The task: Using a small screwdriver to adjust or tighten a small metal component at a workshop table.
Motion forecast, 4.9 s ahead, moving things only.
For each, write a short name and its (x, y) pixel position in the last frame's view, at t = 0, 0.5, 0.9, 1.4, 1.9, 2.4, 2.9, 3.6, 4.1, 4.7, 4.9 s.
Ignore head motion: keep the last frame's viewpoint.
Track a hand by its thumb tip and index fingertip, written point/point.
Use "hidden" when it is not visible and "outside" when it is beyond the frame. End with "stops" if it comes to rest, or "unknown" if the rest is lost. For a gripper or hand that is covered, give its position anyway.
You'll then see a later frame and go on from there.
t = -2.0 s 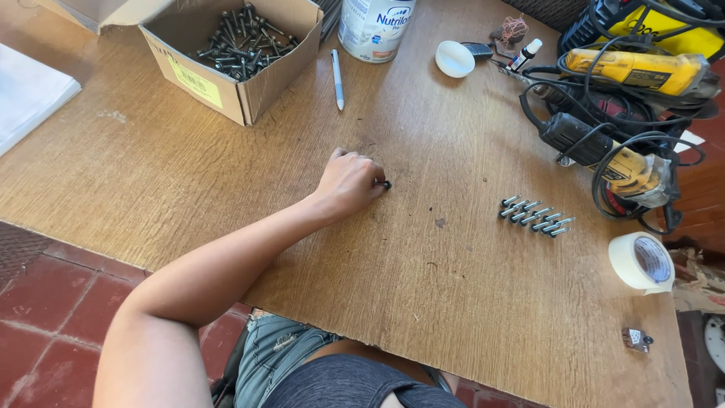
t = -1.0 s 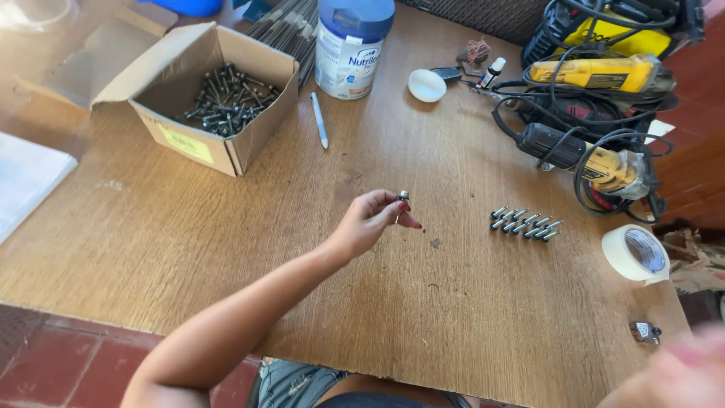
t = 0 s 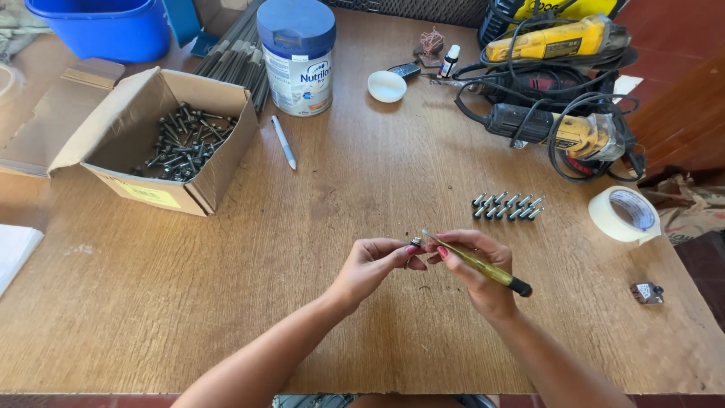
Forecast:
yellow screwdriver with black and red cap: (480, 265) (480, 288) (481, 296) (479, 293) (475, 294) (473, 297) (473, 300) (469, 300) (467, 305) (477, 300) (475, 299)
left hand: (417, 249)/(424, 247) (415, 250)/(426, 250) (417, 255)/(428, 259) (417, 256)/(425, 257) (418, 257)/(425, 255) (421, 256)/(427, 253) (420, 261)/(427, 259) (417, 262)/(420, 262) (415, 263)/(414, 261) (421, 256)/(428, 257) (422, 257)/(428, 253)
right hand: (439, 252)/(439, 239) (428, 261)/(439, 261) (427, 267)/(441, 271) (427, 265)/(439, 267) (426, 264)/(436, 266) (426, 263)/(436, 267) (428, 263)/(436, 270) (424, 263)/(431, 269) (420, 264)/(431, 271) (431, 261)/(440, 267) (429, 260)/(437, 266)

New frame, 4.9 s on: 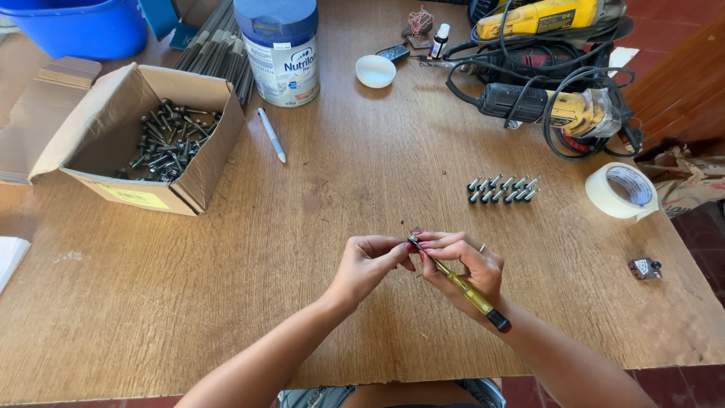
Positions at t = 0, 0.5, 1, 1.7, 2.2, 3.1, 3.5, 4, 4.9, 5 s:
left hand: (412, 248)/(418, 243) (413, 252)/(418, 247) (408, 251)/(409, 250) (410, 248)/(421, 253) (410, 250)/(420, 248) (409, 256)/(411, 256) (412, 249)/(424, 254) (413, 250)/(419, 248) stops

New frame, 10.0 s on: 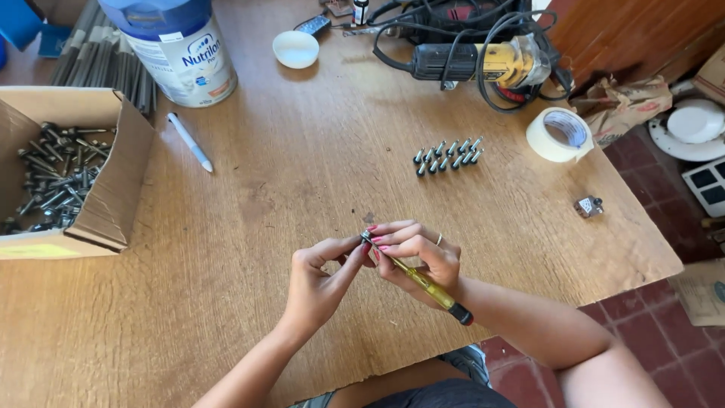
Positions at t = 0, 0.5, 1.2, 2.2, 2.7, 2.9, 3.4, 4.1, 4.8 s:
yellow screwdriver with black and red cap: (424, 283) (420, 238) (427, 227) (414, 229) (415, 232) (410, 238) (418, 230) (416, 235) (416, 240)
metal screw with black washer: (362, 240) (360, 235) (346, 230) (352, 231) (352, 232) (350, 234) (352, 238) stops
left hand: (368, 249)/(372, 235) (346, 247)/(352, 236) (345, 230)/(362, 233) (354, 234)/(365, 235) (355, 233)/(365, 235) (358, 238)/(359, 237) (356, 235)/(370, 239) (360, 240)/(368, 244) (365, 246)/(365, 247)
right hand: (373, 250)/(381, 254) (370, 233)/(376, 229) (376, 226)/(379, 211) (364, 233)/(366, 225) (365, 235)/(368, 229) (360, 238)/(363, 234) (366, 234)/(369, 231) (365, 239)/(368, 236) (365, 240)/(369, 239)

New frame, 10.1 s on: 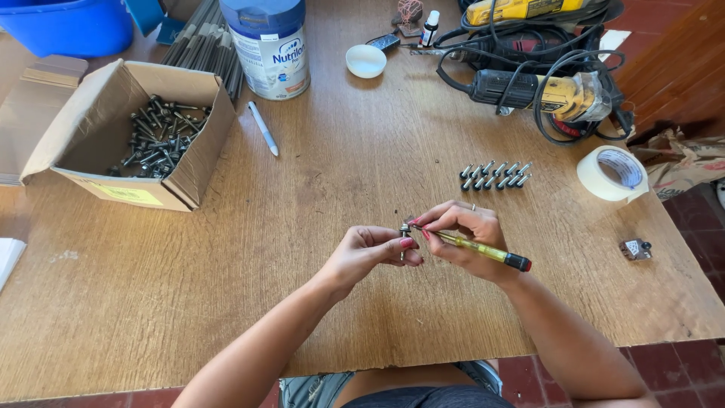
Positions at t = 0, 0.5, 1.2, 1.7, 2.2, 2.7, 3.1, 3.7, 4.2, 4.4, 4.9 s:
yellow screwdriver with black and red cap: (472, 246) (470, 250) (470, 252) (478, 248) (472, 253) (466, 256) (435, 316) (440, 314) (468, 327) (465, 328) (459, 295)
metal screw with black washer: (404, 240) (404, 241) (407, 241) (409, 240) (404, 243) (396, 224) (243, 132) hidden hidden hidden hidden
metal screw with black washer: (464, 172) (464, 172) (464, 172) (464, 172) (464, 172) (464, 172) (464, 172) (464, 172) (464, 172) (472, 171) (410, 178)
left hand: (410, 240)/(417, 242) (410, 240)/(419, 243) (414, 249)/(413, 249) (412, 243)/(424, 250) (414, 247)/(415, 250) (403, 228)/(410, 227) (253, 143)/(251, 143) (271, 117)/(268, 118) (478, 165)/(484, 158) (477, 164)/(480, 165) (400, 172)/(400, 172)
right hand: (423, 236)/(428, 234) (416, 242)/(420, 239) (420, 242)/(423, 240) (423, 240)/(427, 239) (420, 245)/(423, 243) (421, 231)/(423, 230) (393, 293)/(395, 286) (399, 289)/(403, 285) (423, 303)/(422, 291) (421, 304)/(421, 295) (410, 266)/(412, 249)

